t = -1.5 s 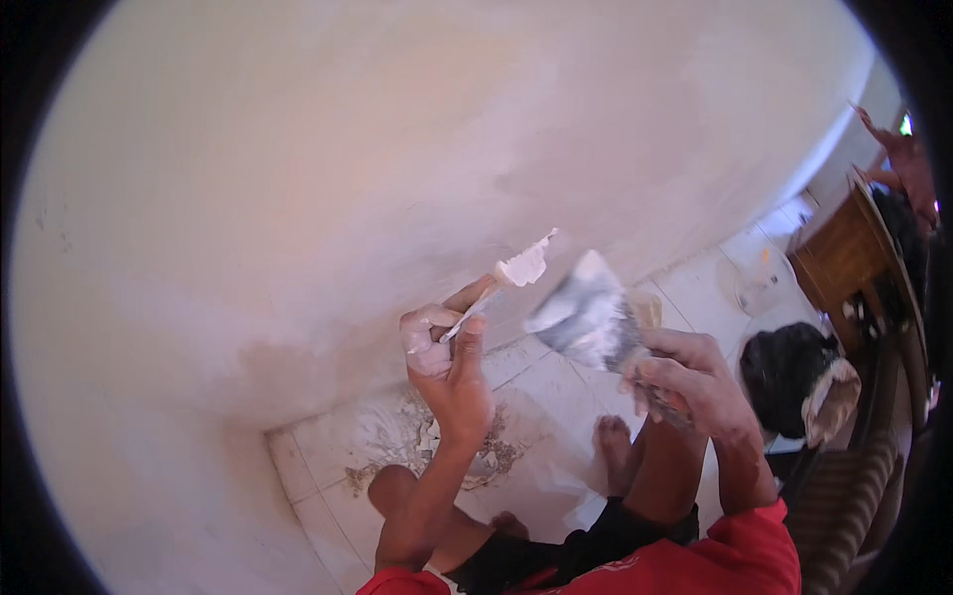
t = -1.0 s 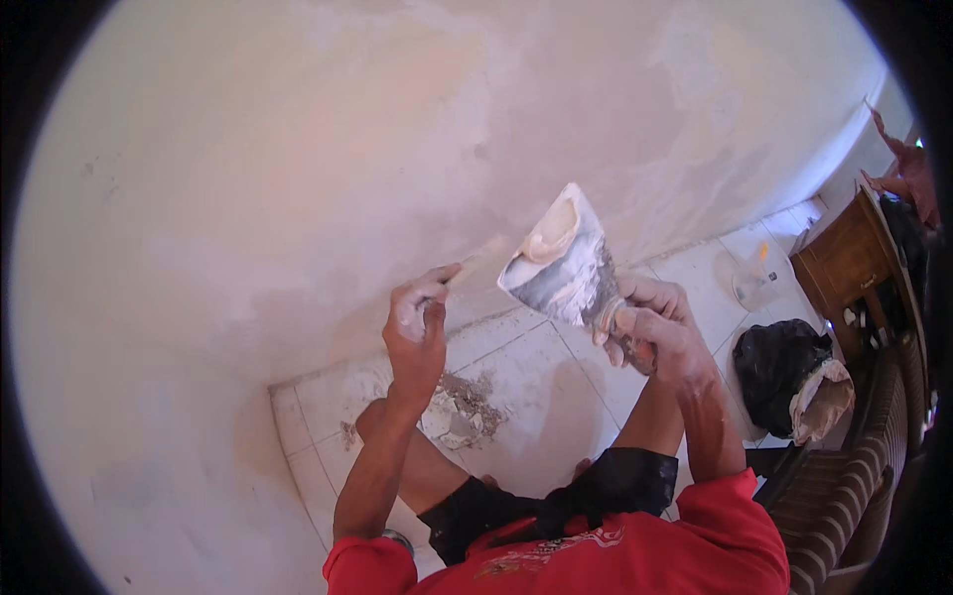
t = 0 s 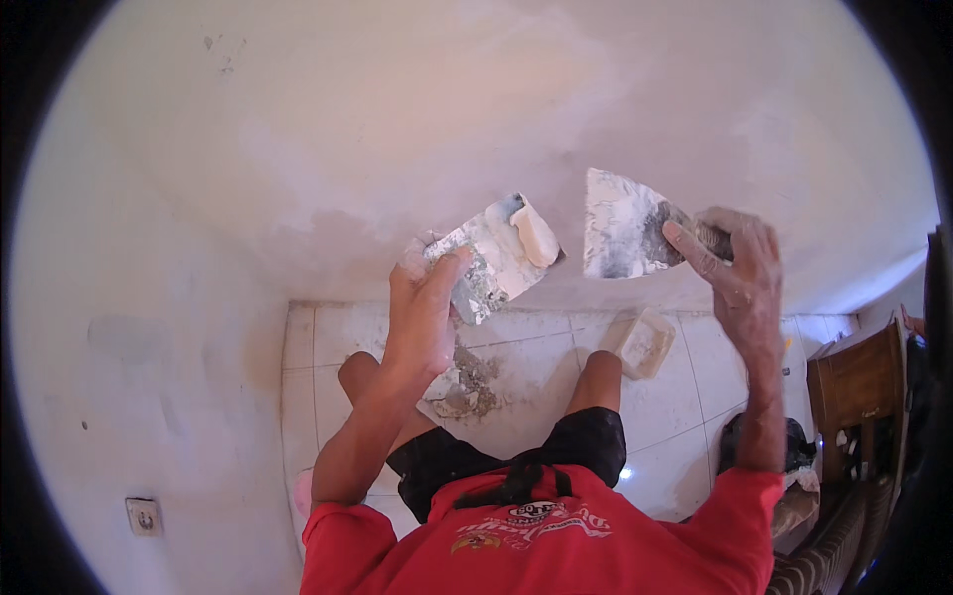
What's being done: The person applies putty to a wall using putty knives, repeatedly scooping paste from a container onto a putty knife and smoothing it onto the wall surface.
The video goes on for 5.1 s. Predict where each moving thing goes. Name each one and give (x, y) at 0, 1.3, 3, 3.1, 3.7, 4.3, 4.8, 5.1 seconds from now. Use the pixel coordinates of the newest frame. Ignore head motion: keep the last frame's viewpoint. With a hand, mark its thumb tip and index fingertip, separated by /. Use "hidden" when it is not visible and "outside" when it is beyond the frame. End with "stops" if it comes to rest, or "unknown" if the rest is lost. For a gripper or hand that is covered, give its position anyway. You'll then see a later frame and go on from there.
wide putty knife with grey handle: (655, 234) (750, 130) (726, 19) (728, 32) (712, 143) outside (700, 155) (828, 76)
rectangular metal scraper blade: (493, 259) (459, 355) (459, 372) (459, 371) (459, 372) (455, 373) (460, 372) (463, 372)
left hand: (460, 250)/(455, 233) (443, 356)/(443, 344) (447, 385)/(444, 375) (450, 384)/(449, 375) (447, 375)/(445, 366) (447, 378)/(446, 371) (451, 368)/(449, 359) (454, 361)/(452, 353)
right hand: (702, 257)/(673, 221) (751, 153)/(740, 136) (732, 46)/(726, 10) (728, 64)/(727, 28) (705, 161)/(716, 127) outside (706, 176)/(706, 140) (820, 85)/(825, 68)

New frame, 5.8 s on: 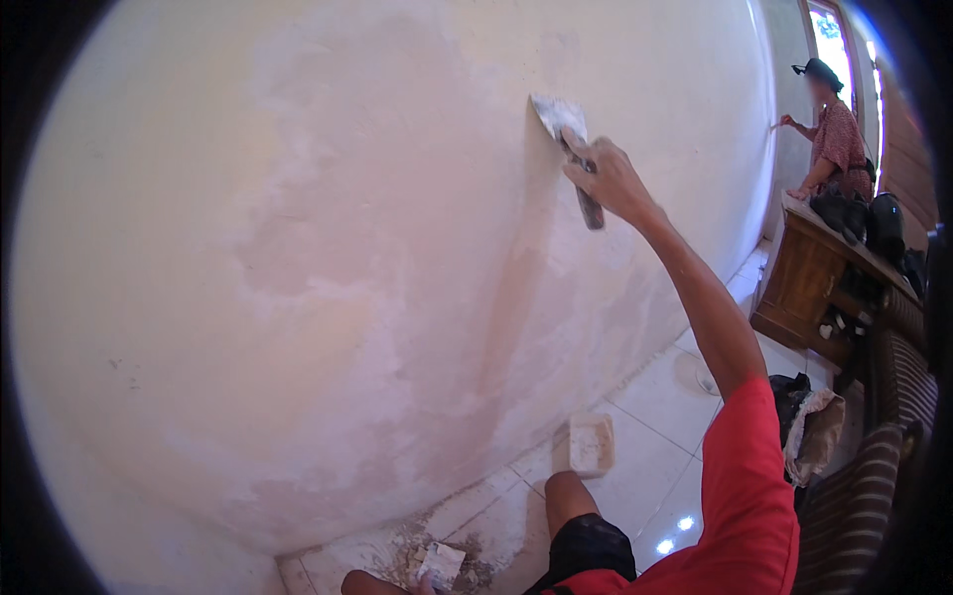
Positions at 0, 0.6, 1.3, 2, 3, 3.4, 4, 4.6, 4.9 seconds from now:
wide putty knife with grey handle: (572, 146) (555, 145) (571, 132) (546, 72) (521, 145) (507, 98) (457, 36) (515, 38) (463, 64)
right hand: (573, 156)/(572, 131) (562, 161)/(559, 128) (579, 135)/(574, 114) (560, 101)/(542, 67) (538, 161)/(520, 128) (509, 120)/(502, 84) (512, 40)/(453, 31) (527, 54)/(514, 25) (471, 88)/(454, 54)

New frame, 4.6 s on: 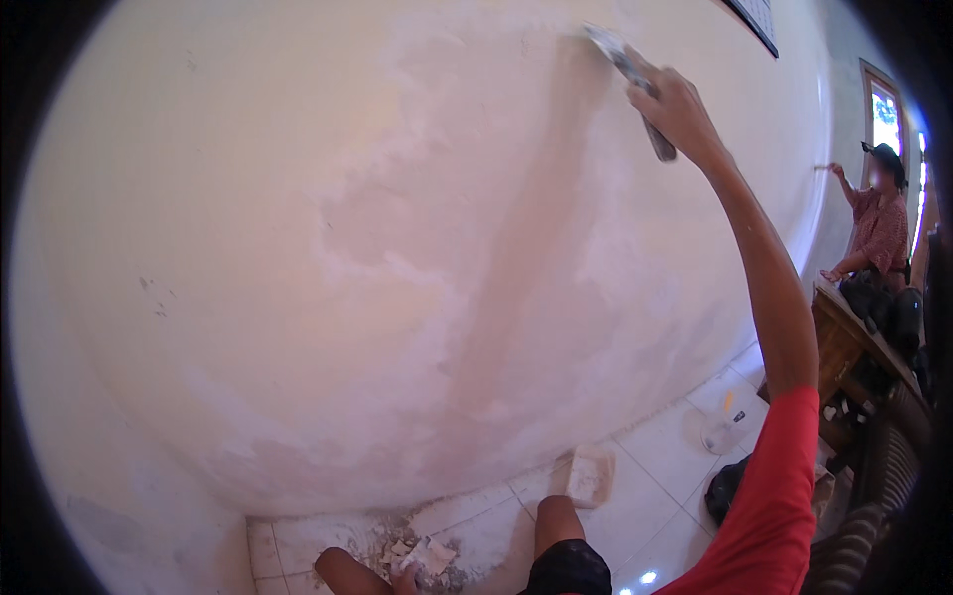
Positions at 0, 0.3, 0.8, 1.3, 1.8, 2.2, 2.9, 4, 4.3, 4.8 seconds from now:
wide putty knife with grey handle: (628, 71) (579, 82) (618, 74) (572, 153) (586, 65) (607, 40) (577, 34) (578, 56) (587, 255) (520, 472)
rectangular metal scraper blade: (427, 558) (427, 559) (430, 556) (426, 557) (428, 557) (430, 555) (433, 555) (434, 551) (430, 557) (417, 454)
left hand: (407, 557)/(413, 551) (408, 560)/(413, 553) (409, 558)/(414, 552) (407, 556)/(413, 550) (410, 556)/(415, 549) (410, 557)/(415, 550) (414, 558)/(418, 551) (418, 558)/(415, 550) (419, 560)/(417, 550) (399, 474)/(395, 458)
right hand: (637, 90)/(629, 59) (582, 107)/(571, 70) (616, 101)/(615, 61) (593, 175)/(575, 133) (618, 94)/(588, 68) (606, 65)/(603, 32) (594, 59)/(583, 30) (575, 83)/(574, 55) (603, 281)/(584, 242) (548, 476)/(530, 486)

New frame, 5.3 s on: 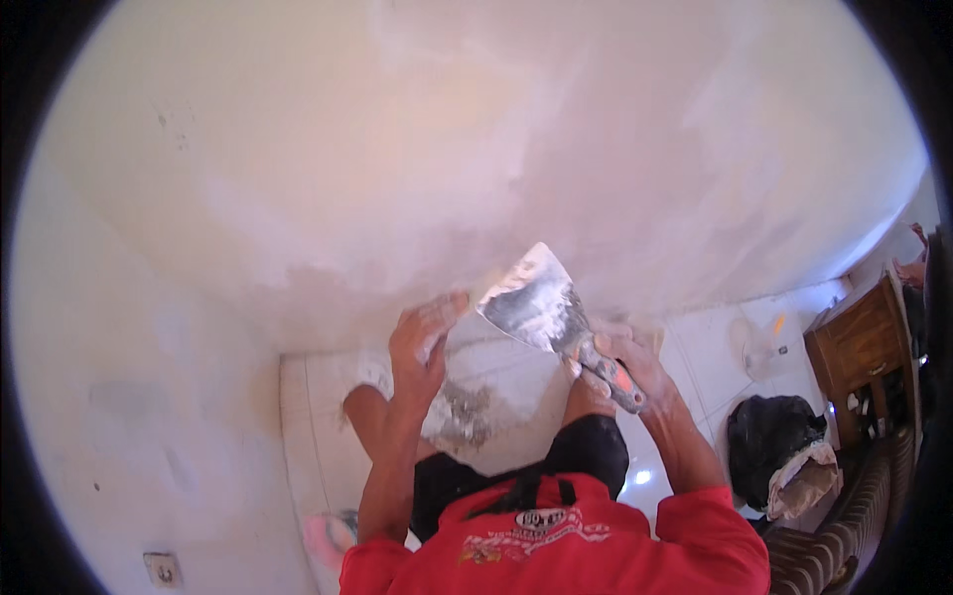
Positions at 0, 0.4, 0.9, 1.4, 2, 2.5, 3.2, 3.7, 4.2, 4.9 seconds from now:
wide putty knife with grey handle: (563, 324) outside outside (696, 37) hidden (672, 35) (685, 63) outside (739, 8) outside
rectangular metal scraper blade: (454, 318) (448, 371) (448, 407) (458, 408) stops
left hand: (439, 330)/(454, 309) (443, 378)/(443, 370) (449, 408)/(448, 399) (451, 411)/(453, 404) stops

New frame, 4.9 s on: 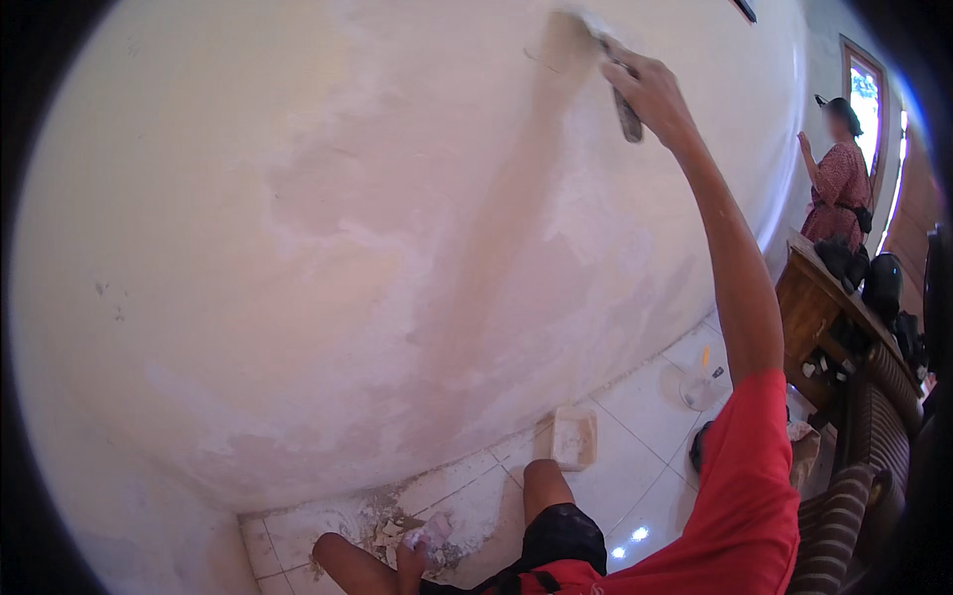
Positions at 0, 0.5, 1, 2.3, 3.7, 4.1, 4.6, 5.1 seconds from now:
wide putty knife with grey handle: (612, 57) (612, 169) (502, 199) (531, 433) (499, 478) stops
rectangular metal scraper blade: (429, 533) (428, 537) (407, 531) (503, 461) (491, 497) stops
round translucent plastic bowl: (701, 378) (701, 378) (701, 378) (701, 378) (707, 380) (675, 412) (663, 416) (663, 416)
small black-handled putty knife: (716, 373) (716, 373) (716, 373) (716, 373) (718, 377) (679, 413) (665, 426) (665, 427)
yellow-handled putty knife: (704, 360) (704, 360) (704, 360) (704, 360) (708, 361) (670, 400) stops
left hand: (424, 539)/(424, 532) (423, 538)/(422, 532) (400, 534)/(399, 529) (498, 469)/(496, 466) (514, 502)/(493, 496) (516, 500)/(495, 494) (512, 503)/(490, 500) (513, 506)/(491, 501)
right hand: (605, 77)/(607, 49) (610, 185)/(610, 151) (505, 239)/(504, 186) (542, 444)/(539, 446) (732, 379)/(728, 384) (691, 433)/(683, 436) (652, 440)/(649, 440) (659, 444)/(656, 438)

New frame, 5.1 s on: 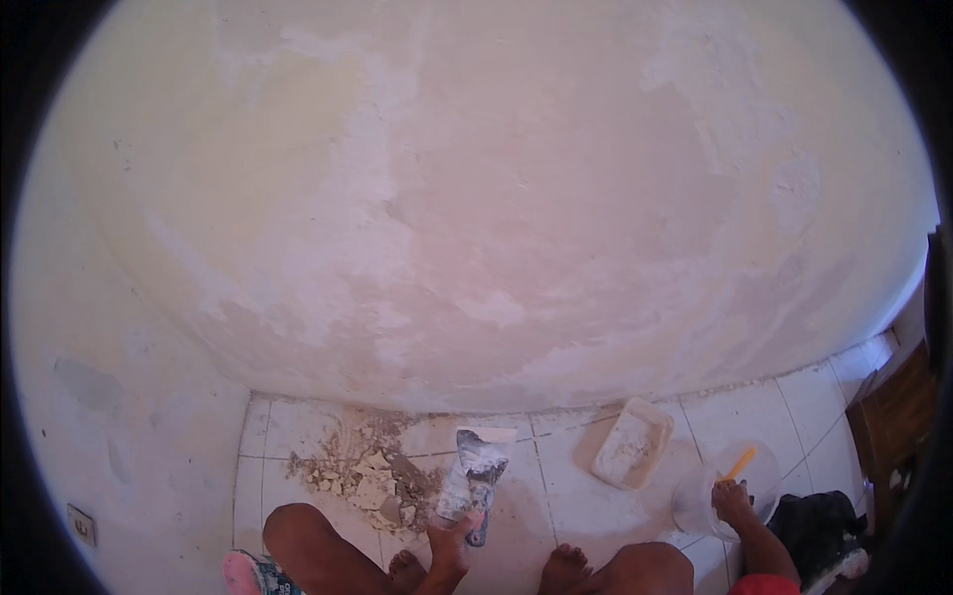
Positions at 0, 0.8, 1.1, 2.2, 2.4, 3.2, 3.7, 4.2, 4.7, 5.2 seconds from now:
wide putty knife with grey handle: (481, 477) (471, 477) (473, 480) (463, 483) (471, 480) (452, 472) (468, 435) (555, 395) (514, 399) (475, 468)
rectangular metal scraper blade: (454, 495) (448, 493) (451, 493) (444, 499) (449, 494) (428, 498) (441, 475) (402, 459) (396, 464) (373, 455)
small black-handled putty knife: (730, 488) (806, 391) (769, 405) (863, 344) hidden hidden hidden hidden hidden hidden
left hand: (474, 515)/(458, 496) (469, 513)/(453, 494) (468, 515)/(451, 496) (464, 517)/(445, 499) (470, 516)/(454, 497) (480, 514)/(461, 492) (461, 494)/(430, 481) (386, 478)/(383, 452) (378, 482)/(363, 454) (366, 471)/(340, 475)
right hand: (713, 503)/(715, 493) (805, 395)/(801, 405) (769, 397)/(768, 406) (778, 406)/(785, 394) (758, 487)/(773, 464) (772, 467)/(768, 452) (478, 511)/(484, 491) (548, 452)/(547, 417) (558, 416)/(548, 394) (520, 495)/(511, 506)

